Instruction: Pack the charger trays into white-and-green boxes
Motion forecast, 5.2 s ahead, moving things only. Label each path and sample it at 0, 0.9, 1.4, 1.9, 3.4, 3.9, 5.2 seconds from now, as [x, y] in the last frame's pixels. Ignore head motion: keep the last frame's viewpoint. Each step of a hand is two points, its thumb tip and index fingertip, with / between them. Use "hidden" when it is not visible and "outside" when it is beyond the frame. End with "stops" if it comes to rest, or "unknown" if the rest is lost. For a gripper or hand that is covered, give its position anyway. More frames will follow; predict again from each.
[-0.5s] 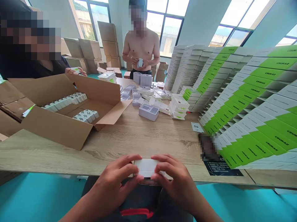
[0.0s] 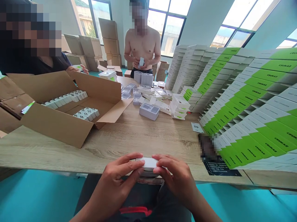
white-and-green box: [148, 166] [155, 156] [184, 91] [192, 87] stops
white-and-green box: [162, 106] [162, 106] [162, 106] [162, 106] [154, 129] [144, 119] [149, 126]
small printed leaflet: [197, 128] [197, 128] [197, 128] [197, 128] [197, 128] hidden [165, 128]
right hand: [155, 168]/[155, 169] [169, 176]/[170, 150] [186, 98]/[191, 91] [167, 102]/[167, 99] [151, 140]/[144, 135] unknown

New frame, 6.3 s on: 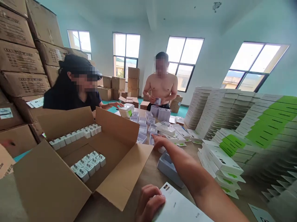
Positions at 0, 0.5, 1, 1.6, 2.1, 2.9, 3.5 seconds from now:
white-and-green box: [179, 207] [166, 196] [181, 220] outside outside outside outside
plastic tray with charger: [154, 139] [183, 146] outside outside outside hidden hidden
left hand: [162, 213]/[164, 198] [165, 208]/[162, 191] outside outside outside unknown
right hand: [150, 143]/[151, 138] [180, 157]/[180, 140] outside unknown

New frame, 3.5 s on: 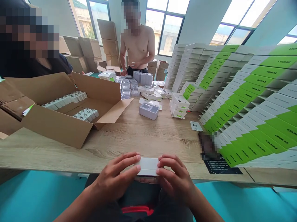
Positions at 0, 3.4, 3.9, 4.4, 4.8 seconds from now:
white-and-green box: [148, 168] [194, 83] stops
plastic tray with charger: hidden [124, 95] [125, 98] [152, 97] [162, 138]
right hand: [159, 176]/[156, 174] [139, 106]/[137, 105] [123, 103]/[121, 100] [153, 105]/[153, 93] [163, 134]/[165, 125]

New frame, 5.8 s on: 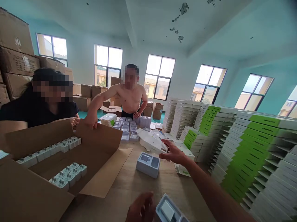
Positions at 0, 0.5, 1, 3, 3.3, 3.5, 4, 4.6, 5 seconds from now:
white-and-green box: [152, 142] [137, 217] outside outside outside outside outside outside outside
plastic tray with charger: [170, 212] [170, 212] [170, 212] [170, 212] [170, 212] [170, 212] [170, 212] outside outside
small printed leaflet: [212, 190] [212, 190] [212, 190] [196, 191] outside outside outside hidden hidden
left hand: [151, 197]/[150, 186] outside/[134, 184] outside/[143, 210] outside unknown
right hand: [160, 158]/[161, 144] outside outside [204, 187]/[197, 187] outside outside outside outside/[170, 221] outside

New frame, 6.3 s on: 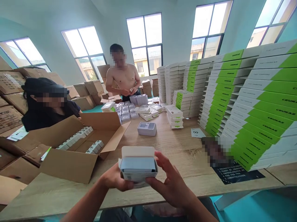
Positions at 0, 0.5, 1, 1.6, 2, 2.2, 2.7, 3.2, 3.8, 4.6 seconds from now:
white-and-green box: [138, 168] [144, 183] [137, 185] [127, 187] [126, 187] [128, 188] [131, 186] [133, 187] [133, 170] [134, 165]
plastic tray with charger: [138, 164] [148, 181] [142, 183] hidden hidden hidden hidden hidden hidden hidden
left hand: [135, 188]/[147, 165] [143, 195]/[142, 172] [138, 195]/[142, 182] [139, 195]/[140, 194] [139, 189]/[144, 184] [137, 192]/[144, 185] [137, 196]/[143, 187] [148, 195]/[148, 181] [125, 179]/[112, 162] [139, 171]/[138, 161]
right hand: [151, 177]/[155, 151] [161, 194]/[164, 169] [162, 191]/[157, 185] [154, 194]/[156, 191] [156, 189]/[156, 190] [158, 196]/[154, 188] [160, 193]/[157, 190] [164, 190]/[161, 166] [157, 189]/[163, 164] [155, 168]/[152, 159]

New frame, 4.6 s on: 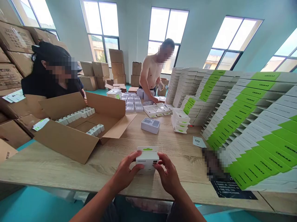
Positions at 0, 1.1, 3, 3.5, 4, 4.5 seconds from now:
white-and-green box: [148, 158] [150, 152] [188, 94] [191, 93] stops
left hand: [141, 164]/[140, 153] [152, 147]/[152, 147] unknown
right hand: [157, 164]/[155, 155] [160, 152]/[156, 152] [188, 105]/[187, 103] [156, 134]/[153, 127] [149, 163]/[148, 145] [159, 148]/[155, 143]

